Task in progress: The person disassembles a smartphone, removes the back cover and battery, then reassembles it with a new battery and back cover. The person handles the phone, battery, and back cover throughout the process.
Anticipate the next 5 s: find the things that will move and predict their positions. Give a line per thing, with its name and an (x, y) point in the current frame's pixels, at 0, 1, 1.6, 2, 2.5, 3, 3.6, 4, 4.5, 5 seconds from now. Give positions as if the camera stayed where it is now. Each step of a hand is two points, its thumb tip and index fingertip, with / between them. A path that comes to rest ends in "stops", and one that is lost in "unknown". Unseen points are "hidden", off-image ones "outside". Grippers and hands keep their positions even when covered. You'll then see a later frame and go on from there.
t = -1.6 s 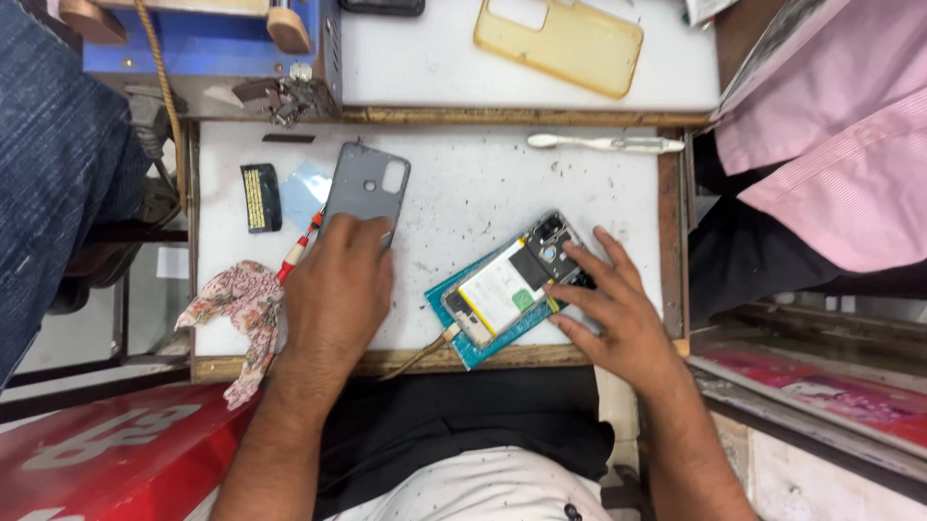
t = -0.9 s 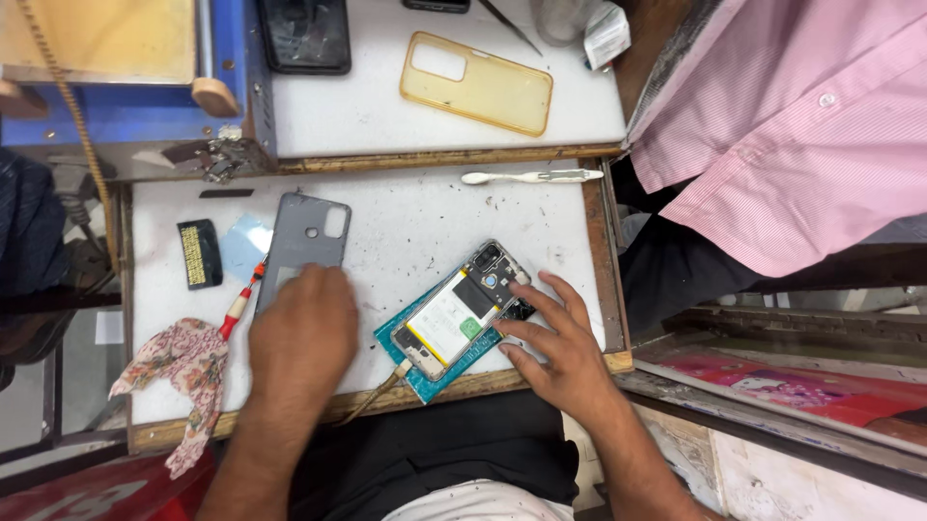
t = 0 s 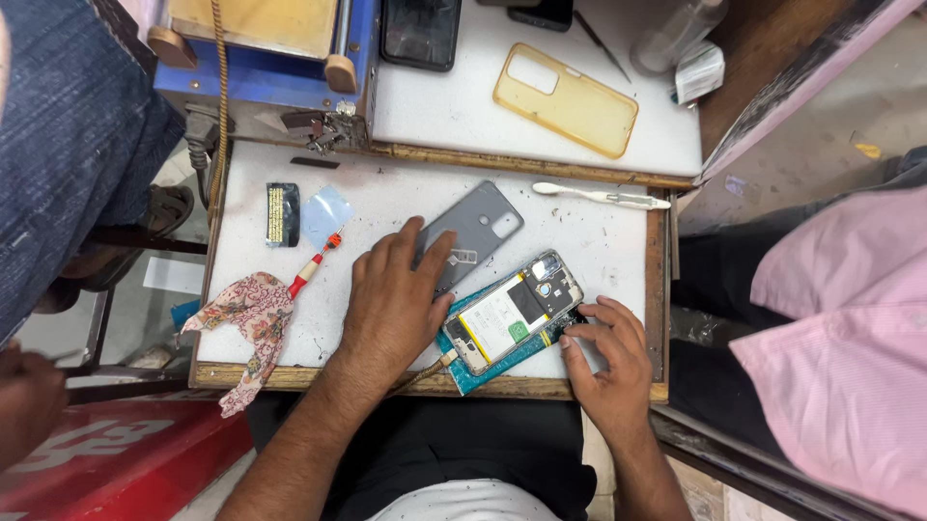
opened smartphone with exposed battery: (513, 311) (513, 311) (513, 311) (513, 311) (513, 311) (513, 311) (513, 311) (502, 308) (494, 315) (489, 317)
gray phone back cover: (463, 239) (441, 244) stops
red precision screwdriver: (309, 269) (346, 193) (351, 238) (329, 244) (271, 219) (235, 234) (306, 274) (448, 326) (457, 337) (396, 285)
pink floral cloth: (249, 318) hidden (320, 324) (316, 320) (287, 262) (209, 237) (253, 243) stops
left hand: (450, 303)/(445, 236) (348, 211)/(340, 182) (352, 242)/(354, 221) (323, 256)/(324, 223) (270, 232)/(263, 212) (255, 244)/(246, 228) (325, 277)/(315, 267) (451, 357)/(433, 313) (456, 380)/(443, 319) (386, 313)/(369, 263)
right hand: (564, 342)/(570, 331) (515, 353)/(555, 290) (550, 321)/(556, 287) (426, 239)/(414, 213) (386, 173)/(381, 165) (338, 155)/(336, 142) (578, 254)/(568, 267) (546, 340)/(574, 287) (553, 338)/(577, 302) (574, 320)/(577, 297)

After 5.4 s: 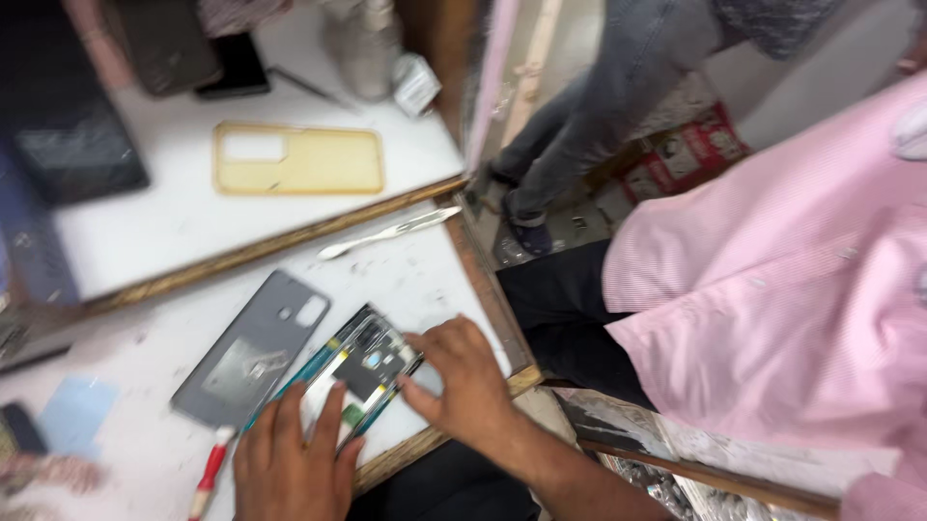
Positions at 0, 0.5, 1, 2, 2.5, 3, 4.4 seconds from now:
opened smartphone with exposed battery: (348, 384) (347, 376) (373, 385) (373, 391) (370, 387) (365, 389) (374, 440)
left hand: (359, 440)/(343, 375) (356, 437)/(333, 374) (375, 451)/(339, 395) (374, 453)/(337, 399) (379, 452)/(338, 391) (344, 417)/(327, 399) (381, 380)/(355, 346)
right hand: (404, 378)/(410, 331) (403, 372)/(408, 332) (415, 380)/(415, 341) (417, 377)/(416, 343) (409, 392)/(417, 340) (435, 365)/(440, 310) (373, 460)/(339, 391)

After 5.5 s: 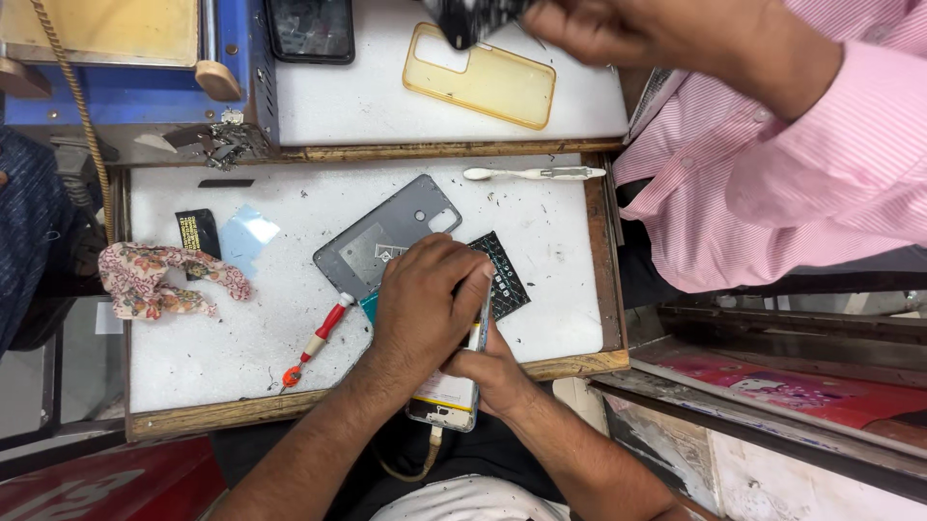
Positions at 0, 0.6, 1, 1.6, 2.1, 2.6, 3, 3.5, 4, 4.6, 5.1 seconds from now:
left hand: (487, 270)/(481, 262) (491, 277)/(485, 261) (492, 269)/(480, 269) (489, 266)/(485, 265) (490, 274)/(483, 277) (487, 271)/(478, 274) (480, 280)/(477, 277) (482, 273)/(473, 275) (467, 291)/(470, 259) (466, 277)/(466, 264) (361, 276)/(352, 233)
right hand: (449, 366)/(447, 288) (450, 368)/(455, 283) (452, 371)/(443, 283) (459, 374)/(430, 293) (461, 378)/(428, 309) (460, 380)/(424, 314) (457, 382)/(421, 319) (457, 384)/(420, 308) (460, 380)/(420, 310) (463, 375)/(426, 291) (464, 383)/(438, 270)

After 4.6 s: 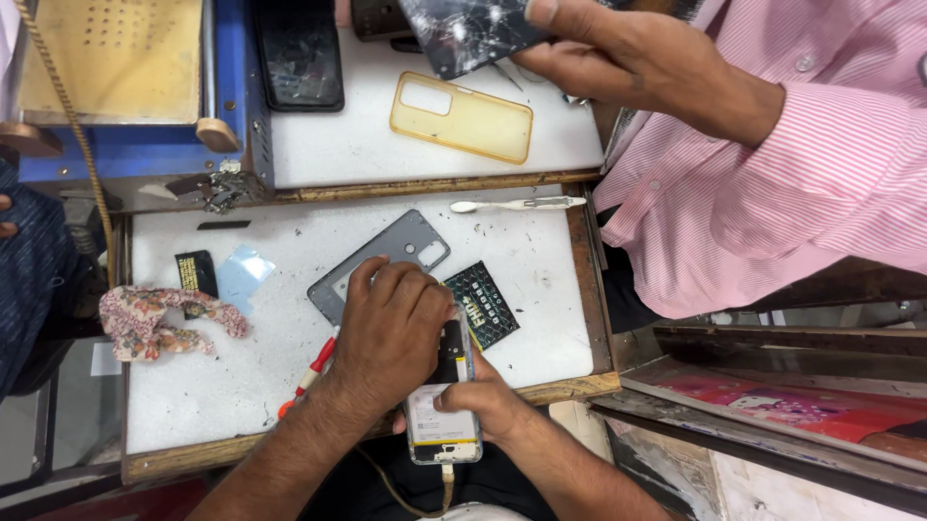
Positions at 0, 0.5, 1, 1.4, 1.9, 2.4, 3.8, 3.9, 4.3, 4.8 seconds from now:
opened smartphone with exposed battery: (442, 388) (437, 387) (437, 398) (440, 398) (446, 393) (434, 375) (447, 365) (443, 359) (462, 361) (438, 370)
left hand: (446, 310)/(445, 298) (346, 314)/(337, 274) (472, 320)/(440, 320) (434, 318)/(448, 309) (418, 285)/(414, 282) (419, 396)/(429, 374) (428, 380)/(434, 365) (429, 381)/(431, 365) (440, 398)/(432, 369) (414, 386)/(424, 367)
right hand: (449, 406)/(413, 325) (449, 413)/(422, 305) (448, 418)/(401, 352) (455, 419)/(413, 335) (450, 405)/(433, 312) (477, 347)/(456, 290) (499, 354)/(488, 300) (496, 345)/(478, 320) (504, 347)/(503, 351) (552, 329)/(544, 348)

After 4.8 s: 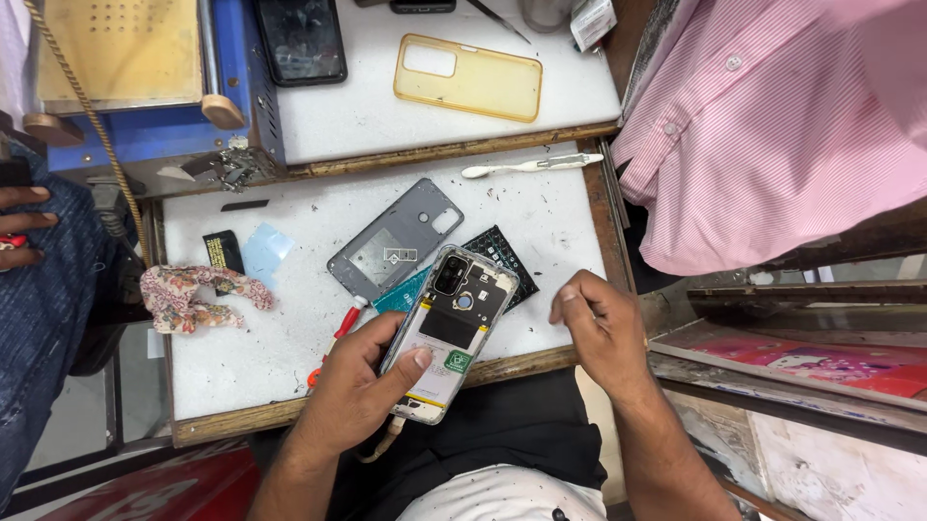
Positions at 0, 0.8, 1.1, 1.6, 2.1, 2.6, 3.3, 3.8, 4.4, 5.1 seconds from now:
opened smartphone with exposed battery: (450, 334) (494, 308) (500, 307) (512, 297) (523, 306) (530, 299) (528, 319) (548, 290) (542, 292) (543, 303)
left hand: (426, 351)/(436, 332) (438, 380)/(450, 343) (448, 376)/(454, 350) (454, 358)/(462, 341) (462, 346)/(459, 353) (459, 369)/(471, 332) (441, 352)/(430, 350) (422, 376)/(412, 380) (468, 362)/(459, 316) (468, 376)/(460, 314)
right hand: (568, 292)/(561, 312) (523, 280)/(466, 287) (532, 281)/(472, 285) (548, 273)/(486, 272) (561, 288)/(498, 280) (576, 281)/(520, 265) (545, 337)/(505, 285) (595, 277)/(539, 258) (590, 281)/(527, 257) (595, 294)/(538, 262)

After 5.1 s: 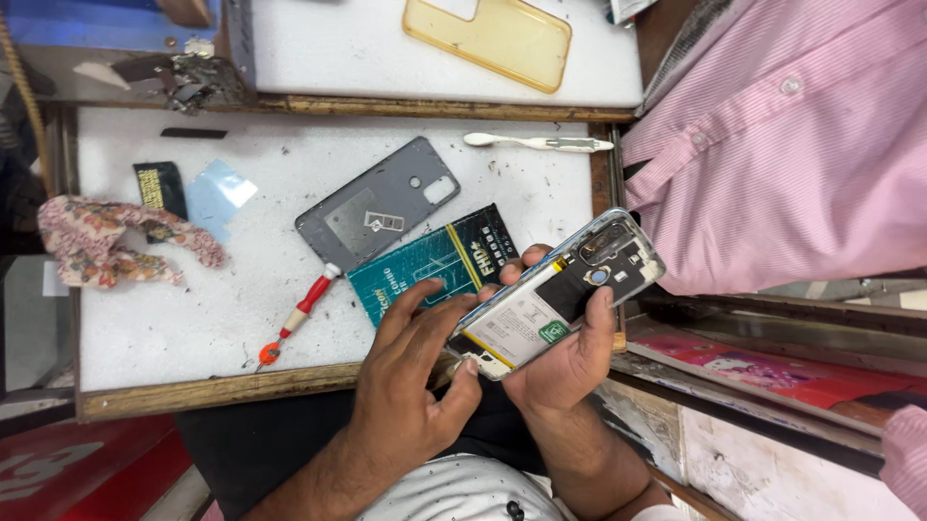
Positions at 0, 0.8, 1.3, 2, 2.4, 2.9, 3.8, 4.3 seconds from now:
opened smartphone with exposed battery: (556, 295) (556, 292) (553, 295) (534, 305) (522, 310) (501, 312) (520, 312) (518, 319)
left hand: (464, 366)/(464, 299) (466, 373)/(459, 306) (464, 375)/(458, 313) (452, 366)/(457, 337) (462, 337)/(448, 341) (459, 319)/(439, 324) (467, 334)/(457, 329) (468, 325)/(444, 338)
right hand: (612, 291)/(555, 250) (616, 291)/(549, 255) (613, 289)/(546, 257) (588, 286)/(517, 273) (562, 287)/(486, 284) (547, 283)/(469, 290) (576, 291)/(495, 283) (566, 302)/(491, 292)

